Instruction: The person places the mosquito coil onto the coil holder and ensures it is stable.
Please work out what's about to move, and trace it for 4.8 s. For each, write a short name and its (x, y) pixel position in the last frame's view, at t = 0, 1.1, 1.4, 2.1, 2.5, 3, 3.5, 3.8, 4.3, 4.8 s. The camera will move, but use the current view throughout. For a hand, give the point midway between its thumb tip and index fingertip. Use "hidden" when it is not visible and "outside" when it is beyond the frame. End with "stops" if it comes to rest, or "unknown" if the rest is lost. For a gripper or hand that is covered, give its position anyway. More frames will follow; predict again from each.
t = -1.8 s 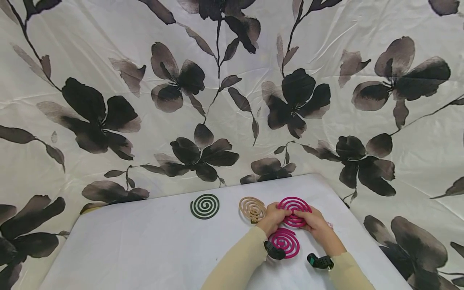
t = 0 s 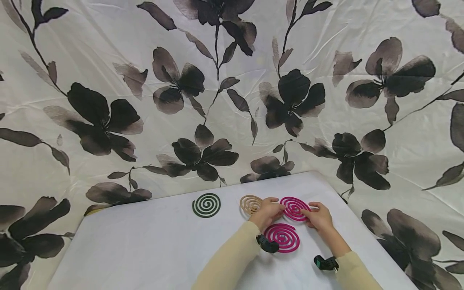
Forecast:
left hand: (275, 203) (264, 206) (253, 209) (225, 227) (212, 236) (195, 244) (188, 243) (190, 235) (192, 223) (195, 216)
right hand: (298, 205) (290, 213) (278, 215) (255, 228) (248, 233) (235, 238) (228, 242) (224, 244) (221, 247) (216, 244)

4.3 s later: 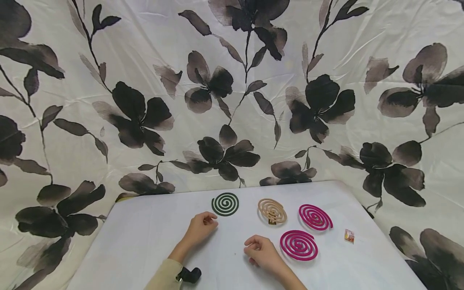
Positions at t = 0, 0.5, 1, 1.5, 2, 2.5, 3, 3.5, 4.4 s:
green mosquito coil: (225, 204) (225, 204) (226, 203) (226, 203) (227, 207) (227, 212) (228, 219) (226, 227) (225, 228)
left hand: (211, 219) (214, 213) (217, 212) (218, 212) (218, 216) (217, 222) (216, 229) (214, 236) (208, 224)
right hand: (238, 245) (234, 242) (231, 241) (232, 240) (232, 235) (232, 236) (231, 240) (231, 242) (230, 224)

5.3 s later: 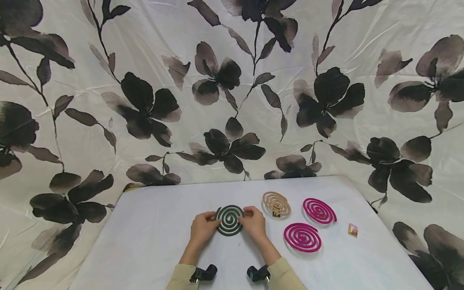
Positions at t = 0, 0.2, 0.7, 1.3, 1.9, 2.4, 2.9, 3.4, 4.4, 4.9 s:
green mosquito coil: (231, 220) (230, 221) (231, 221) (234, 223) (237, 224) (239, 222) (238, 225) (237, 227) (250, 227) (259, 226)
left hand: (211, 215) (212, 214) (214, 213) (217, 215) (220, 216) (222, 217) (222, 215) (223, 216) (236, 220) (244, 219)
right hand: (234, 212) (235, 212) (235, 212) (238, 215) (241, 216) (243, 217) (241, 222) (243, 223) (252, 221) (260, 222)

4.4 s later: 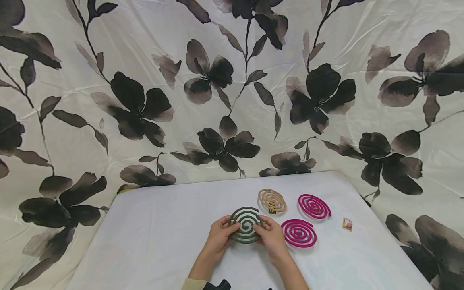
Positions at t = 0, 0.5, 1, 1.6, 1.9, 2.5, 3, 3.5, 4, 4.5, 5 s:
green mosquito coil: (246, 225) (255, 224) (267, 222) (282, 219) (289, 217) (305, 212) (315, 212) (326, 211) (333, 213) (344, 207) (347, 209)
left hand: (232, 219) (240, 218) (252, 215) (266, 212) (274, 209) (291, 203) (301, 203) (312, 203) (318, 205) (328, 200) (331, 202)
right hand: (248, 219) (255, 219) (267, 217) (282, 215) (290, 213) (306, 209) (314, 208) (324, 208) (329, 210) (340, 204) (343, 207)

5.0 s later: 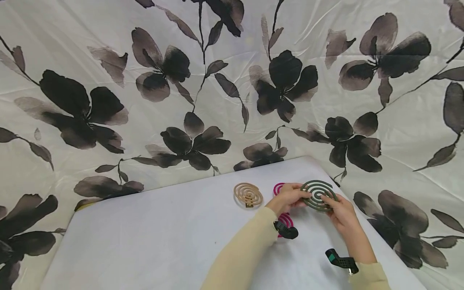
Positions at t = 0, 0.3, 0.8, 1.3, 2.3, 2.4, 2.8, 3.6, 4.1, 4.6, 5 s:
green mosquito coil: (318, 196) (320, 196) (322, 199) (322, 200) (323, 202) stops
left hand: (303, 191) (304, 192) (307, 193) (307, 196) (308, 199) (309, 199) (310, 200) (308, 202) stops
right hand: (314, 194) (316, 195) (318, 198) (319, 198) (319, 199) (320, 199) (321, 201) (319, 202) stops

